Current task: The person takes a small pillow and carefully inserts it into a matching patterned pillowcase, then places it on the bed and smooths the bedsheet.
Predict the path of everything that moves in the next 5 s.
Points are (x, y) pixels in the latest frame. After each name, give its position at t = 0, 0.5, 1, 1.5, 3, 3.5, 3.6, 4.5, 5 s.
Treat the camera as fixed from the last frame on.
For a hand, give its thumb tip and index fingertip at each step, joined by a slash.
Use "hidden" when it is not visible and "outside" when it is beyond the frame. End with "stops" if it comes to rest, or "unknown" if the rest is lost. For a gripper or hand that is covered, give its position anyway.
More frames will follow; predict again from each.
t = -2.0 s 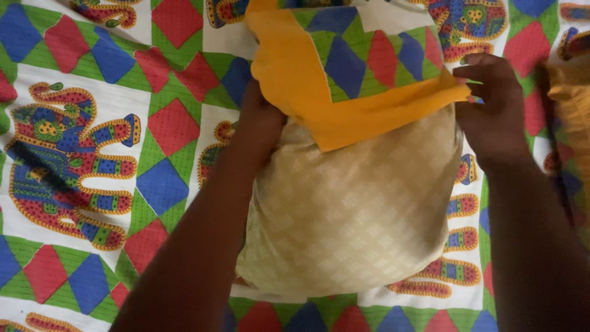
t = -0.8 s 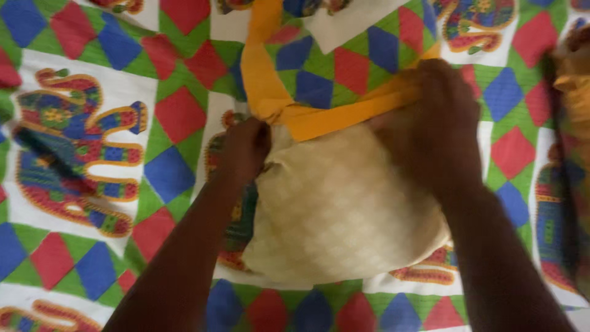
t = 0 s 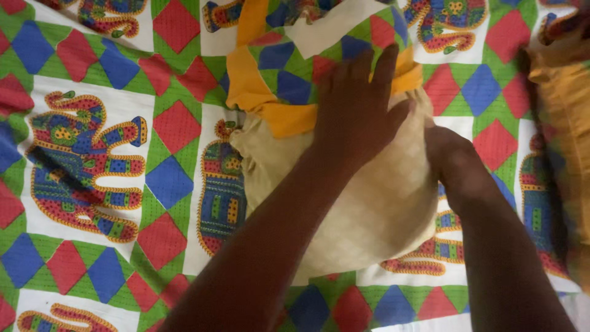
beige checked pillow: (355, 189) (333, 174) (251, 188) (238, 164) (295, 172) (297, 175) (295, 170) (282, 175) (289, 174)
elephant-print pillowcase with yellow border: (318, 55) (344, 17) (303, 7) (262, 1) outside (372, 9) (374, 5) (331, 10) (324, 48)
left hand: (405, 101)/(385, 41) (381, 48)/outside (300, 42)/outside (191, 54)/(174, 27) (261, 51)/(251, 28) (242, 52)/(241, 43) (236, 46)/(236, 43) (234, 94)/(233, 88) (227, 105)/(229, 81)
right hand: (423, 126)/(406, 127) (374, 136)/(360, 105) (239, 161)/(232, 90) (283, 100)/(311, 66) (350, 33)/(354, 35) (326, 58)/(338, 49) (323, 57)/(341, 36) (340, 63)/(343, 34) (370, 125)/(378, 91)

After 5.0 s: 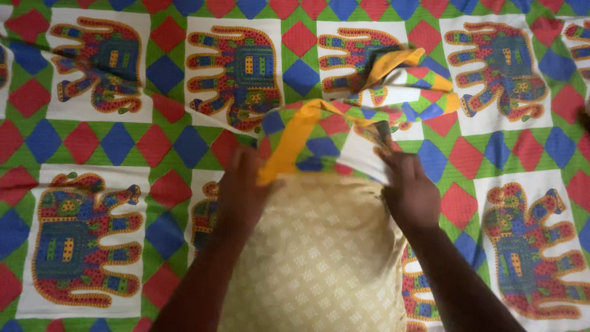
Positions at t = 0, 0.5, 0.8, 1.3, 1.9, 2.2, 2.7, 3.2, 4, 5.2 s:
beige checked pillow: (318, 240) (316, 249) (318, 244) (327, 245) (333, 270) (325, 268) (340, 304) (335, 282) (322, 264) outside
elephant-print pillowcase with yellow border: (346, 124) (343, 147) (345, 147) (344, 146) (326, 175) (328, 171) (322, 196) (325, 185) (314, 169) (299, 226)
left hand: (259, 178)/(262, 159) (243, 203)/(247, 180) (259, 191)/(257, 173) (248, 218)/(246, 199) (265, 275)/(265, 269) (272, 257)/(262, 243) (298, 299)/(301, 285) (292, 259)/(291, 244) (248, 217)/(238, 213) (231, 303)/(225, 299)
right hand: (392, 188)/(397, 158) (387, 236)/(387, 219) (401, 222)/(401, 212) (401, 206)/(404, 188) (401, 210)/(402, 193) (398, 216)/(401, 191) (388, 250)/(384, 227) (393, 226)/(382, 226) (391, 220)/(365, 222) (369, 296)/(354, 289)

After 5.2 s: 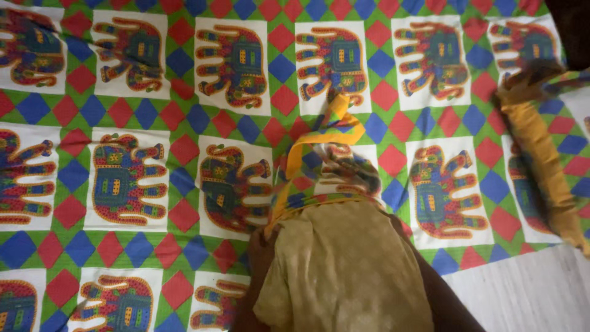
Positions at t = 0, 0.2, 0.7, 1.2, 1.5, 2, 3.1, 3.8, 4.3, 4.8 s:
beige checked pillow: (339, 263) (346, 265) (341, 270) (333, 285) (324, 330) outside outside (279, 303) (291, 267) (330, 275)
elephant-print pillowcase with yellow border: (327, 171) (329, 168) (327, 181) (306, 198) (298, 232) (302, 282) (435, 310) (403, 272) (398, 232) (409, 225)
left hand: (278, 228)/(271, 228) (278, 220)/(276, 228) (269, 251)/(269, 261) (250, 267)/(248, 266) (230, 295)/(223, 296) outside outside/(344, 324) (316, 319)/(318, 283) (336, 267)/(327, 258) (350, 234)/(351, 239)
right hand: (378, 206)/(367, 207) (378, 211)/(367, 210) (385, 233)/(381, 227) (399, 232)/(401, 222) (397, 264)/(395, 251) outside/(405, 316) outside (330, 290)/(334, 277) (336, 277)/(335, 261) (352, 278)/(373, 251)

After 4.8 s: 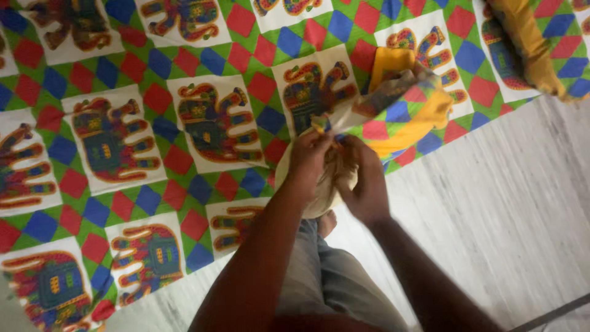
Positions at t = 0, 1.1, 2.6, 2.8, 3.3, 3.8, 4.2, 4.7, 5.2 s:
beige checked pillow: (323, 180) (302, 145) (290, 158) (291, 158) (288, 165) (303, 165) (350, 211) (325, 238) (328, 263)
elephant-print pillowcase with yellow border: (392, 109) (354, 90) (339, 106) (335, 105) (338, 108) (340, 95) (345, 128) (308, 177) (295, 204)
left hand: (334, 137)/(337, 143) (292, 99)/(294, 92) (267, 120)/(269, 115) (261, 112)/(259, 104) (263, 116)/(255, 106) (262, 111)/(268, 111) (255, 169)/(267, 161) (217, 220)/(213, 212) (211, 239)/(220, 240)
right hand: (344, 177)/(359, 144) (335, 154)/(345, 139) (325, 168)/(328, 158) (332, 166)/(339, 155) (326, 181)/(331, 172) (376, 164)/(366, 158) (414, 175)/(407, 167) (391, 198)/(385, 197) (404, 217)/(383, 220)

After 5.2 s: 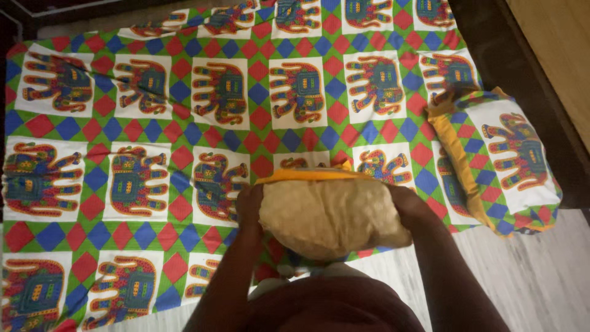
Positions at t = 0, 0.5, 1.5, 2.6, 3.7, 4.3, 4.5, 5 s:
beige checked pillow: (330, 217) (316, 217) (310, 212) (281, 221) (305, 221) (284, 207) (280, 199) (271, 207)
elephant-print pillowcase with yellow border: (318, 172) (307, 178) (327, 209) (294, 200) (317, 199) (295, 211) (297, 207) (283, 213)
left hand: (260, 188)/(262, 195) (242, 213)/(249, 197) (253, 199)/(241, 181) (238, 182)/(234, 172) (283, 251)/(238, 224) (212, 217)/(221, 208) (198, 205)/(208, 192) (206, 210)/(201, 204)
right hand: (381, 185)/(369, 190) (384, 191)/(367, 186) (405, 168)/(416, 166) (336, 213)/(366, 172) (391, 174)/(384, 168) (383, 153)/(360, 149) (393, 144)/(362, 136) (344, 163)/(348, 152)

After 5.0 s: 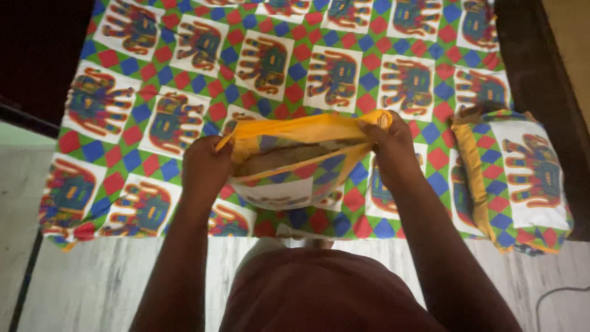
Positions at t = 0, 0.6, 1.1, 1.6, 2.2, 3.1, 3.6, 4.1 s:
beige checked pillow: (290, 159) (276, 178) hidden hidden hidden hidden hidden hidden
elephant-print pillowcase with yellow border: (300, 166) (291, 185) (294, 216) (302, 221) (319, 198) (504, 137) (548, 81) (543, 15)
left hand: (233, 149)/(229, 145) (228, 142)/(235, 137) (254, 212)/(259, 213) (281, 219)/(282, 220) (290, 196)/(292, 191) (466, 106)/(449, 95) (487, 65)/(474, 63) outside/(489, 2)
right hand: (365, 130)/(371, 123) (352, 176)/(337, 174) (340, 196)/(325, 200) (346, 180)/(329, 188) (357, 183)/(347, 186) (589, 116)/(574, 94) outside outside

